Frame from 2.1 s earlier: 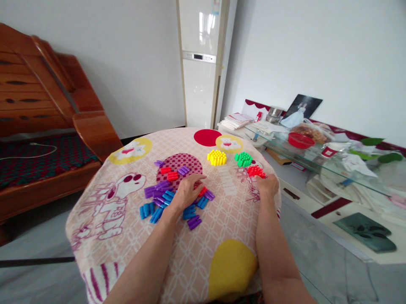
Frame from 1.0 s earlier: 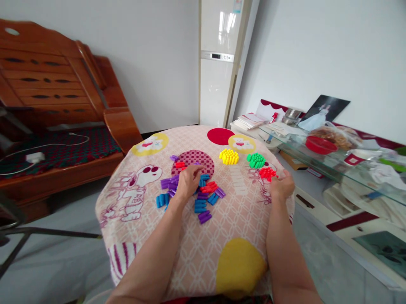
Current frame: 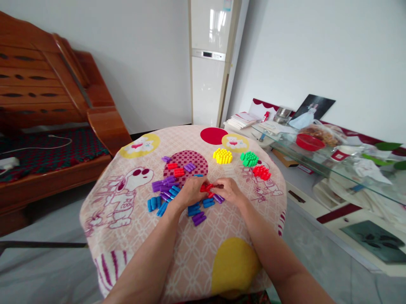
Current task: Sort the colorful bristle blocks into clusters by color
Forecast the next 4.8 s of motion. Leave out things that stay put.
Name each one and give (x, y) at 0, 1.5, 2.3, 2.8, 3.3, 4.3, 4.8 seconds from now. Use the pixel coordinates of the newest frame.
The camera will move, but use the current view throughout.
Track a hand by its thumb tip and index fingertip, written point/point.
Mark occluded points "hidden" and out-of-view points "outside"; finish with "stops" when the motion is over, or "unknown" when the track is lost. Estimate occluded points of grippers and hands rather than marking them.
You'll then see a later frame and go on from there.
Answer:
red bristle block: (210, 189) (262, 173) hidden hidden hidden hidden hidden
red bristle block: (204, 187) (204, 189) (207, 183) (213, 185) (256, 171) (258, 171) hidden
red bristle block: (180, 172) (180, 172) (180, 172) (180, 172) (180, 172) (181, 172) (200, 173)
left hand: (208, 192)/(209, 188) (202, 181)/(207, 177) (208, 187)/(213, 176) (212, 187)/(218, 174) (210, 185)/(215, 175) (183, 175)/(183, 170) (197, 173)/(199, 168)
right hand: (211, 190)/(212, 191) (240, 176)/(237, 176) (220, 183)/(216, 182) (215, 188)/(213, 187) (254, 169)/(253, 171) (237, 174)/(236, 176) (223, 180)/(221, 181)

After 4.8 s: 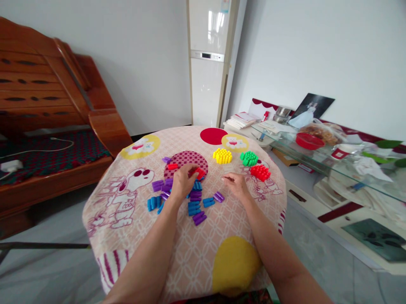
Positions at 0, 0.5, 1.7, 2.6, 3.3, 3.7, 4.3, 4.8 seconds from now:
red bristle block: (200, 173) (218, 178) (261, 171) hidden hidden hidden hidden hidden
red bristle block: (173, 166) (173, 166) (172, 167) (214, 176) (264, 171) (263, 173) hidden hidden
left hand: (197, 173)/(199, 168) (211, 180)/(214, 173) (174, 169)/(172, 158) (210, 181)/(214, 176) (212, 182)/(216, 175) (212, 182)/(215, 176) (212, 183)/(216, 177) (209, 186)/(215, 179)
right hand: (223, 179)/(221, 181) (224, 178)/(223, 178) (249, 173)/(248, 172) (222, 178)/(219, 178) (270, 169)/(268, 170) (271, 177)/(270, 179) (274, 177)/(270, 178) (241, 174)/(240, 178)

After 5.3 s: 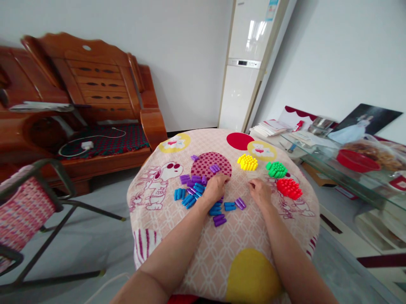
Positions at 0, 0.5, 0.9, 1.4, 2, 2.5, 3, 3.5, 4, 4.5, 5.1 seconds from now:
purple bristle block: (195, 158) (198, 159) (207, 169) (204, 174) stops
purple bristle block: (214, 169) (214, 169) (214, 169) (225, 170) (251, 177) (261, 178) (258, 176) stops
purple bristle block: (185, 179) (185, 179) (185, 179) (185, 179) (185, 179) (185, 179) (185, 180) (224, 174) (241, 178) (255, 176) (255, 175)
blue bristle block: hidden (218, 175) (218, 175) (227, 185) (236, 192) stops
left hand: (223, 183)/(230, 182) (202, 164)/(200, 154) (210, 167)/(210, 167) (225, 173)/(228, 170) (222, 173)/(227, 169) (185, 175)/(186, 176) (186, 177)/(185, 175) (221, 173)/(222, 169) (227, 179)/(232, 174) (215, 172)/(220, 168) (218, 198)/(222, 194)
right hand: (250, 182)/(249, 184) (250, 183)/(248, 185) (250, 182)/(248, 185) (247, 181)/(244, 181) (254, 177)/(253, 176) (262, 179)/(259, 177) (260, 177)/(259, 173) (243, 180)/(239, 180) (247, 180)/(245, 180) (256, 178)/(255, 180) (252, 179)/(251, 183)

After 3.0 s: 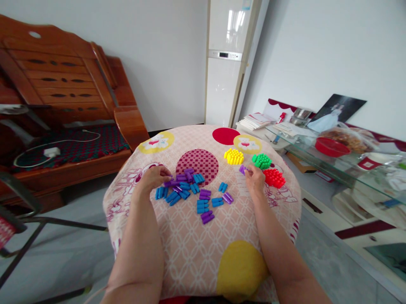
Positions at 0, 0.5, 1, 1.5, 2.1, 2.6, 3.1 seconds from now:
purple bristle block: (169, 181) (208, 171) (227, 173) (241, 170) stops
purple bristle block: (205, 194) (205, 194) (205, 194) (205, 194) (206, 192) (216, 178) (231, 175)
left hand: (170, 178)/(169, 176) (206, 170)/(207, 166) (214, 176)/(218, 170) (201, 170)/(205, 165) (205, 196)/(210, 191) (215, 180)/(215, 176) (219, 181)/(222, 175)
right hand: (246, 170)/(246, 167) (229, 175)/(225, 175) (233, 175)/(232, 175) (242, 172)/(242, 173) (238, 174)/(238, 177) (226, 179)/(225, 180) (237, 177)/(234, 175)

